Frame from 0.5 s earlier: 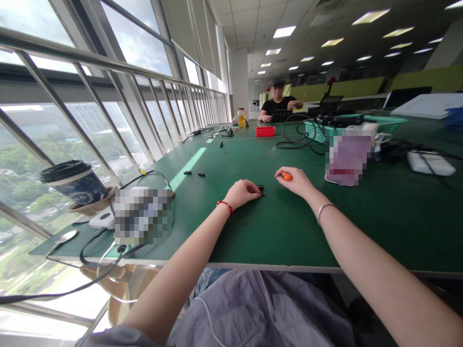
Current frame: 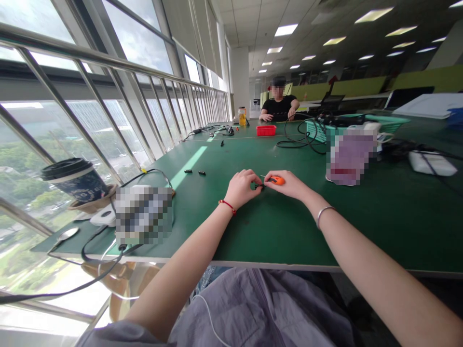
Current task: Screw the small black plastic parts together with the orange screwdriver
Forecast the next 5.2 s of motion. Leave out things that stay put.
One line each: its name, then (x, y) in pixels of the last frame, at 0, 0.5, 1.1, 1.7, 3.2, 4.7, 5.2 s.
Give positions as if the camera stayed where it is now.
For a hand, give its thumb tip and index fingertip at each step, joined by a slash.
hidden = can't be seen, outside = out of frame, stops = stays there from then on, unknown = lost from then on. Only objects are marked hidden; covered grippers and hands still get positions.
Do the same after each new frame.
orange screwdriver: (277, 180) (278, 180) (280, 179) (292, 169) (287, 176) (280, 178) (276, 183)
small black plastic part: (260, 187) (260, 186) (260, 186) (261, 186) (208, 178) (235, 183) (265, 189)
left hand: (259, 188)/(260, 187) (261, 188)/(261, 187) (262, 187)/(261, 185) (260, 188)/(260, 187) (207, 179)/(205, 179) (234, 184)/(231, 184) (263, 192)/(264, 191)
right hand: (266, 185)/(266, 185) (265, 185)/(267, 186) (265, 184)/(267, 185) (276, 172)/(277, 176) (275, 179)/(277, 180) (270, 181)/(270, 182) (268, 188)/(267, 188)

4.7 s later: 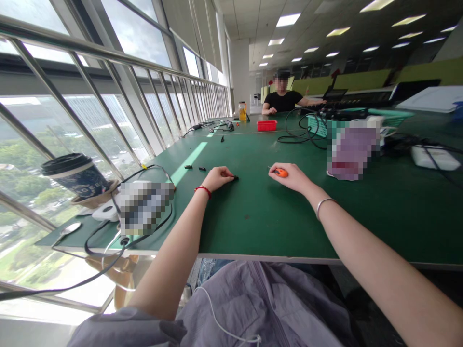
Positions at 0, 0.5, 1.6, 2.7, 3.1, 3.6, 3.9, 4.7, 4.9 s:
orange screwdriver: (281, 173) (276, 177) (283, 167) (294, 154) (289, 158) (293, 154) stops
small black plastic part: (235, 178) (265, 184) stops
left hand: (235, 179)/(232, 179) (263, 187)/(264, 186) (265, 187)/(262, 186) (262, 189)/(262, 187) (263, 189)/(263, 187) (263, 189)/(263, 187) (263, 189)/(263, 187) (265, 188)/(263, 187) (266, 187)/(263, 187)
right hand: (270, 176)/(270, 177) (268, 183)/(267, 183) (274, 172)/(268, 169) (280, 158)/(285, 163) (274, 163)/(279, 166) (282, 159)/(286, 162) stops

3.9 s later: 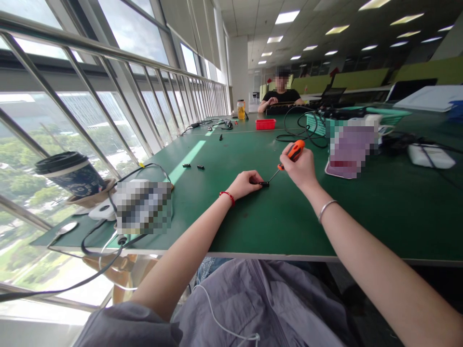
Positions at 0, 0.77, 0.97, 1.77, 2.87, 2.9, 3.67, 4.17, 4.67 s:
right hand: (280, 158)/(284, 161) (280, 159)/(283, 162) (279, 160)/(282, 163) (281, 158)/(284, 162) (276, 156)/(282, 148) (276, 155)/(282, 148) (274, 156)/(278, 153) stops

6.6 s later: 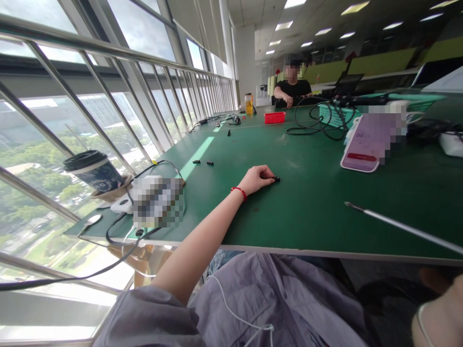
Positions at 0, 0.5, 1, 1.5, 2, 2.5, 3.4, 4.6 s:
orange screwdriver: hidden hidden (299, 136) (289, 145) (288, 145) (292, 151) (280, 144) (285, 156)
left hand: (275, 182)/(272, 181) (274, 182)/(272, 181) (273, 182)/(272, 181) (273, 183)/(271, 180) (273, 183)/(271, 180) (273, 183)/(271, 181) (273, 182)/(270, 181) (265, 180)/(266, 177)

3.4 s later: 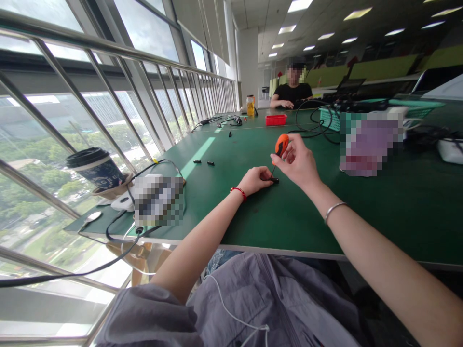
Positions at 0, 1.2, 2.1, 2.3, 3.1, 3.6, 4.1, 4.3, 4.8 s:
orange screwdriver: (281, 146) (286, 157) (285, 164) (290, 158) (273, 173) (276, 171) (276, 171) (284, 159) (304, 149)
left hand: (273, 184)/(270, 182) (265, 181)/(266, 179) (265, 180)/(265, 178) (265, 181)/(266, 179) (264, 180)/(265, 177) (265, 180)/(266, 177) stops
right hand: (271, 158)/(279, 144) (268, 159)/(272, 152) (268, 166)/(267, 159) (278, 155)/(273, 155) (272, 177)/(270, 175) (272, 177)/(272, 176) (272, 179)/(274, 178) (277, 164)/(276, 164) (292, 143)/(294, 157)

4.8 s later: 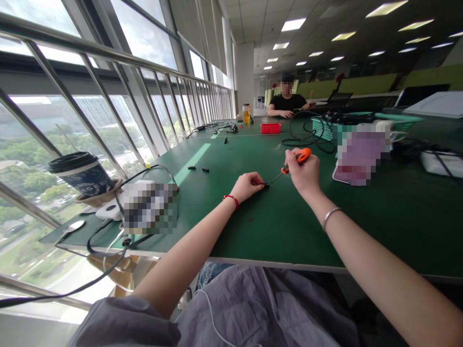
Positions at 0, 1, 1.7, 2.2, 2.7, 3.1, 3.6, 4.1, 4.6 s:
right hand: (287, 152)/(289, 167) (281, 158)/(285, 162) (277, 161)/(285, 151) (279, 156)/(288, 150) (281, 155)/(287, 154) (282, 155)/(288, 151) (279, 156)/(285, 156) (278, 157)/(282, 157) (278, 157)/(281, 159)

